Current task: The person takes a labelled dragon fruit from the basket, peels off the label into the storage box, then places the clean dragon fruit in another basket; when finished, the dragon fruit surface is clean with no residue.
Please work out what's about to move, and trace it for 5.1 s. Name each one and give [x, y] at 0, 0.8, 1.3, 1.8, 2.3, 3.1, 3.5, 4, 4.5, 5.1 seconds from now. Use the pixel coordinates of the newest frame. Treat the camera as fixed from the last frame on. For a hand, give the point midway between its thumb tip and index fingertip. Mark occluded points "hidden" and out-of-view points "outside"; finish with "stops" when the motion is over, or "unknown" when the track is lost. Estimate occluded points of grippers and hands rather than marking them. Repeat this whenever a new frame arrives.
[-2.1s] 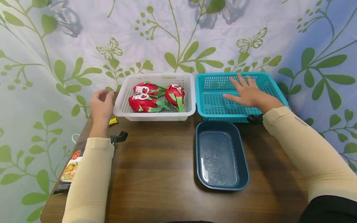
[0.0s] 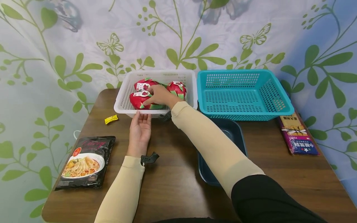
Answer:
red dragon fruit: [143, 101] [142, 101] [142, 102] [140, 98] [142, 94] [160, 129] [165, 135] [165, 138] [161, 141] [163, 142]
white and red fruit label: [142, 94] [141, 94] [141, 95] [139, 90] [139, 84] [157, 119] [162, 126] [159, 129] [155, 134] [159, 134]
right hand: [147, 97] [147, 100] [148, 100] [147, 96] [149, 94] [168, 127] [172, 133] [170, 137] [165, 141] [169, 141]

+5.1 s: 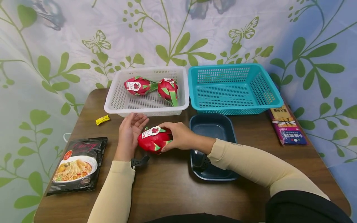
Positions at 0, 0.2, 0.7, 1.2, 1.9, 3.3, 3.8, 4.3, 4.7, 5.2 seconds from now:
red dragon fruit: [156, 140] [156, 140] [157, 141] [158, 139] [158, 139] [160, 139] [150, 136] [169, 102] [208, 82] [222, 83]
white and red fruit label: [151, 132] [152, 131] [152, 135] [200, 130] [209, 137] stops
left hand: [137, 112] [148, 120] [157, 138] [157, 137] [156, 138] [157, 138] [147, 135] [166, 98] [207, 77] [225, 80]
right hand: [161, 139] [162, 138] [158, 132] [207, 124] [227, 115] [247, 108] stops

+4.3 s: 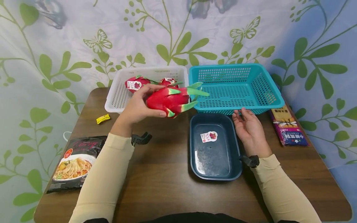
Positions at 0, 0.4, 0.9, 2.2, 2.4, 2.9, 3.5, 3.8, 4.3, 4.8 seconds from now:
red dragon fruit: [169, 102] [208, 81] [223, 82] [219, 84] [219, 84] stops
left hand: [167, 98] [208, 77] [225, 80] [216, 81] [216, 81] [217, 77] [174, 90] [141, 109] [137, 111] [137, 106]

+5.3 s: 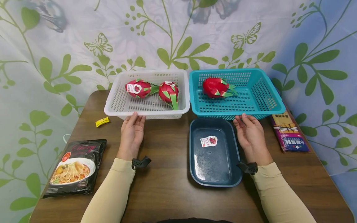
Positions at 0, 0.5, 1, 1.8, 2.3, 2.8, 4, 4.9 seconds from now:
red dragon fruit: [168, 92] [168, 92] [168, 92] [168, 92] [167, 92] [162, 87] [154, 139] [158, 142]
white and red fruit label: [170, 84] [170, 84] [170, 84] [170, 84] [168, 83] [162, 79] [152, 133] [154, 139]
right hand: [247, 114] [245, 120] [208, 110] [168, 90] [168, 91] [164, 87] [160, 136] [163, 141]

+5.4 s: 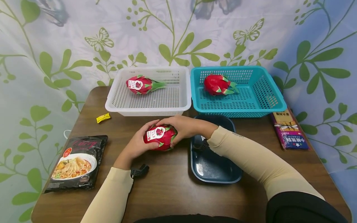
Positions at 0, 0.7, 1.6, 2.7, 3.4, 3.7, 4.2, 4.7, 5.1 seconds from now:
red dragon fruit: [161, 138] [161, 138] [163, 136] [163, 136] [163, 137] [163, 137] [157, 134] [177, 109] [215, 89]
white and red fruit label: [156, 133] [156, 143] [210, 152] stops
left hand: [160, 129] [166, 135] [165, 134] [165, 134] [164, 136] [163, 136] [157, 133] [176, 109] [215, 89]
right hand: [165, 136] [163, 141] [215, 147] [233, 116] [249, 110] stops

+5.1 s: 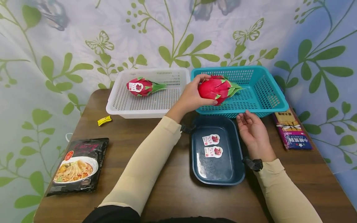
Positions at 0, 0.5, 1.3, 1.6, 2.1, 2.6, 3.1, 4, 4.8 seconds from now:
red dragon fruit: [216, 90] [227, 99] [219, 102] stops
left hand: [216, 90] [228, 98] [213, 98] [200, 100] [166, 105] [138, 111] [130, 114] [135, 110] [136, 110]
right hand: [251, 111] [251, 110] [251, 111] [250, 110] [250, 111] [250, 111] [250, 111] [250, 111] [244, 116]

